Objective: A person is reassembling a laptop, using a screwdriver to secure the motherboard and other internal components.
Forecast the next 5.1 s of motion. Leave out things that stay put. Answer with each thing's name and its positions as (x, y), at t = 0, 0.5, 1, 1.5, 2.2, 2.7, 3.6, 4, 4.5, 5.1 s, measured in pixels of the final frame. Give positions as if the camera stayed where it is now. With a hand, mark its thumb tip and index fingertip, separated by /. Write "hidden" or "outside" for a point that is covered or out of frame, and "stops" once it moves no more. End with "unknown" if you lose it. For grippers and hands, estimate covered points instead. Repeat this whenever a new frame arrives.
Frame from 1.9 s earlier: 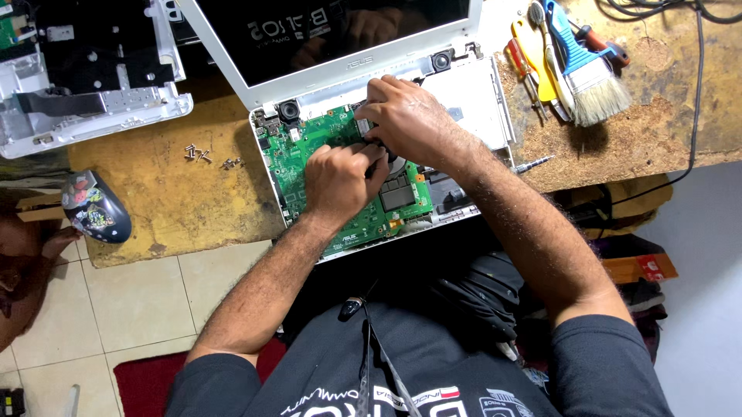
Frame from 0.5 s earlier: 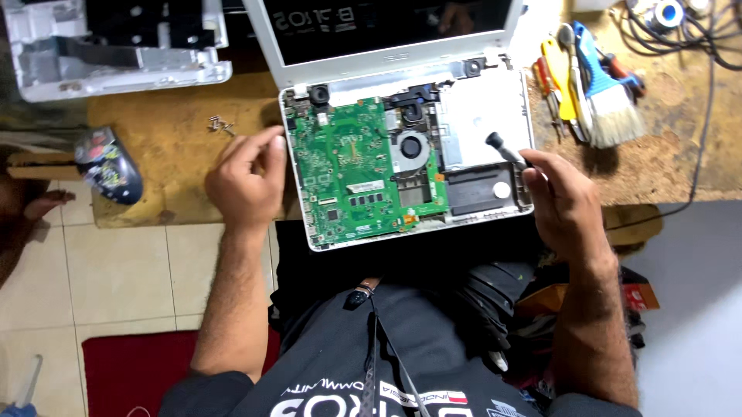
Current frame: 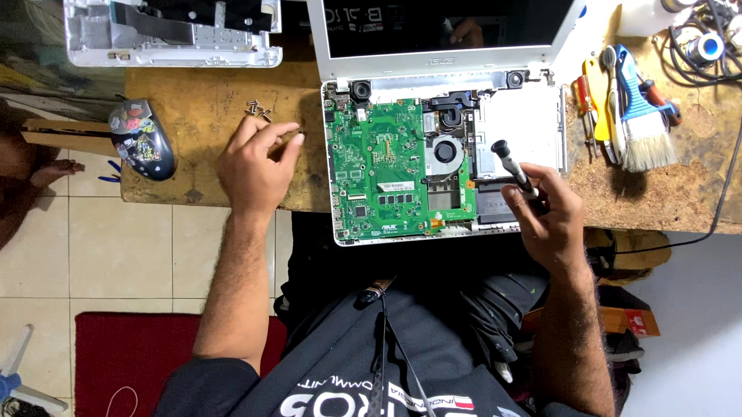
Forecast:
gray and black precision screwdriver: (518, 175) (519, 182) (506, 182) (519, 168) (445, 159) (432, 123) (368, 74) (364, 89) (374, 76) (373, 78)
tiny screw: hidden hidden hidden hidden (375, 162) (368, 139) hidden hidden hidden hidden
left hand: (298, 135)/(293, 127) (292, 126)/(291, 123) (292, 119)/(293, 120) (304, 109)/(306, 114) (371, 164)/(363, 145) (358, 149)/(341, 105) (360, 143)/(358, 89) (336, 133)/(330, 110) (281, 125)/(284, 125) (327, 134)/(322, 130)
right hand: (507, 186)/(513, 167) (507, 195)/(512, 174) (500, 196)/(504, 176) (502, 188)/(501, 175) (425, 164)/(499, 132) (403, 126)/(458, 76) (368, 73)/(365, 37) (362, 71)/(360, 49) (382, 71)/(351, 27) (371, 87)/(340, 32)

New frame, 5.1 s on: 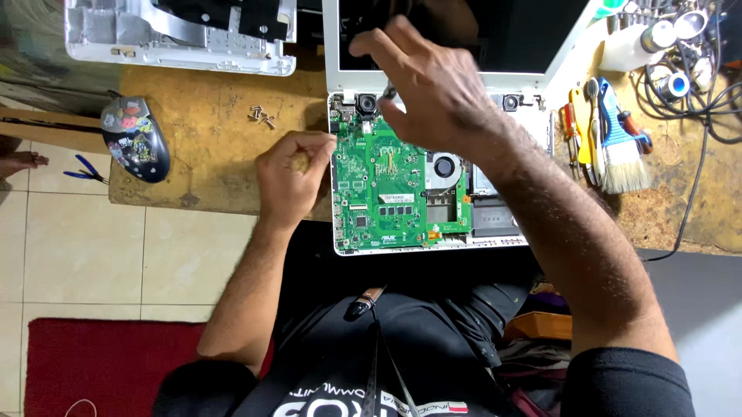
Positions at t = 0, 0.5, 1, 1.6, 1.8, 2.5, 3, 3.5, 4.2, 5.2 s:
gray and black precision screwdriver: (390, 93) (383, 106) (384, 107) (387, 104) (386, 107) (388, 103) (397, 100) (386, 128) (385, 130) (351, 125)
left hand: (335, 143)/(331, 139) (337, 145)/(331, 135) (335, 143)/(329, 134) (330, 140)/(333, 133) (330, 141)/(332, 134) (329, 142)/(332, 135) (339, 145)/(333, 133) (342, 151)/(332, 138) (341, 152)/(333, 137) (350, 158)/(339, 129)
right hand: (384, 101)/(360, 47) (379, 91)/(377, 61) (376, 90)/(380, 60) (377, 92)/(382, 58) (376, 90)/(378, 58) (379, 90)/(386, 56) (384, 106)/(390, 88) (378, 134)/(386, 115) (371, 137)/(373, 126) (344, 136)/(341, 119)

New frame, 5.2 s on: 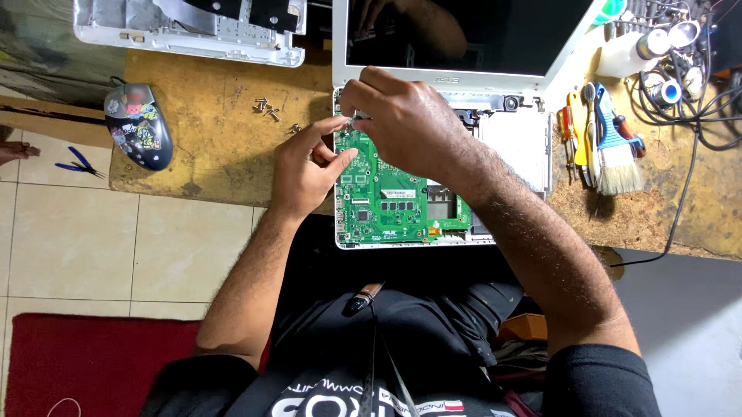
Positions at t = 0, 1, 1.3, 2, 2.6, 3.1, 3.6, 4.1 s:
left hand: (354, 152)/(345, 122) (349, 144)/(347, 115) (349, 145)/(343, 120) (350, 146)/(344, 113) (348, 146)/(341, 119) (325, 129)/(317, 107) (287, 130)/(288, 120) (290, 123)/(293, 128)
right hand: (351, 128)/(349, 110) (354, 111)/(344, 79) (337, 114)/(338, 83) (353, 115)/(337, 77) (337, 111)/(336, 85) (356, 114)/(326, 76) (342, 109)/(339, 73) (354, 108)/(328, 71)

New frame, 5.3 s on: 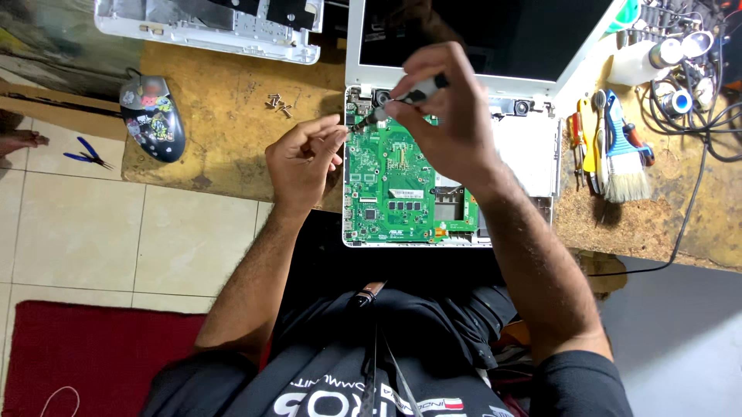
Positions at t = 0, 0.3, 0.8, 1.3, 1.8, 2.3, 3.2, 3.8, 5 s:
gray and black precision screwdriver: (400, 102) (411, 111) (397, 118) (378, 123) (398, 92) (381, 93) (398, 105) (398, 110) (382, 86)
left hand: (344, 135)/(339, 124) (345, 133)/(351, 130) (326, 126)/(334, 130) (308, 119)/(321, 122) (305, 121)/(327, 98) (300, 124)/(330, 110) (360, 143)/(354, 134) (358, 149)/(354, 130) (377, 159)/(355, 96)
right hand: (386, 104)/(407, 67) (399, 110)/(427, 86) (391, 124)/(422, 119) (372, 126)/(396, 124) (389, 92)/(404, 64) (381, 102)/(371, 90) (388, 111)/(394, 88) (379, 117)/(394, 92) (374, 91)/(375, 78)

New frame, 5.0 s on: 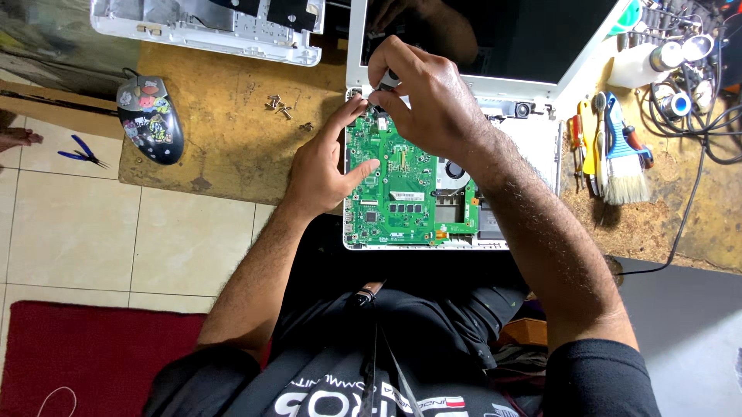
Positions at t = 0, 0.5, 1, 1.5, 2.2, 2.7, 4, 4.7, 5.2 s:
gray and black precision screwdriver: (384, 88) (382, 86) (378, 88) (375, 90) (384, 91) hidden (373, 93) (435, 143) (436, 127)
left hand: (378, 162)/(356, 97) (380, 164)/(355, 97) (375, 156)/(350, 94) (354, 140)/(343, 106) (311, 127)/(308, 132) (314, 127)/(313, 125) (355, 142)/(355, 139) (367, 154)/(359, 142) (376, 157)/(353, 114)
right hand: (376, 93)/(378, 80) (382, 88)/(375, 66) (358, 80)/(374, 74) (375, 87)/(347, 55) (381, 93)/(356, 58) (371, 86)/(370, 70) (385, 92)/(353, 53) (436, 142)/(472, 122) (426, 125)/(456, 103)

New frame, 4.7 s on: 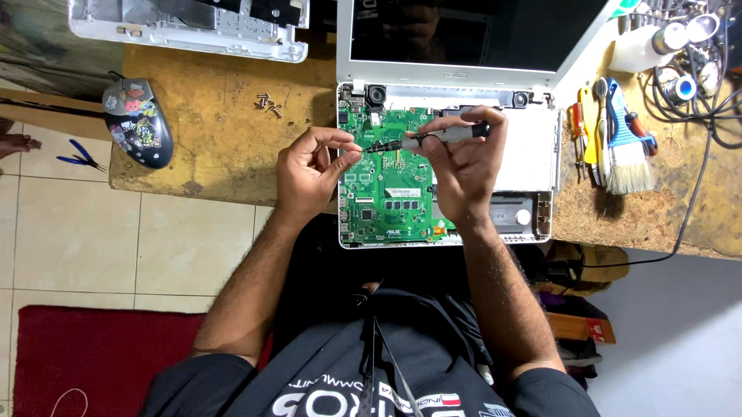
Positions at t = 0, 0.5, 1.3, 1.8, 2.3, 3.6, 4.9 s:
gray and black precision screwdriver: (427, 138) (427, 122) (383, 80) (379, 80) (376, 80) hidden (538, 178)
left hand: (359, 151)/(350, 139) (367, 154)/(342, 110) (362, 153)/(353, 112) (362, 154)/(363, 131) (289, 126)/(290, 122) (348, 144)/(331, 170) (445, 180)/(444, 179)
right hand: (428, 137)/(464, 114) (417, 119)/(446, 96) (377, 86)/(378, 60) (353, 73)/(370, 60) (377, 85)/(345, 37) (370, 89)/(346, 39) (524, 177)/(563, 164)

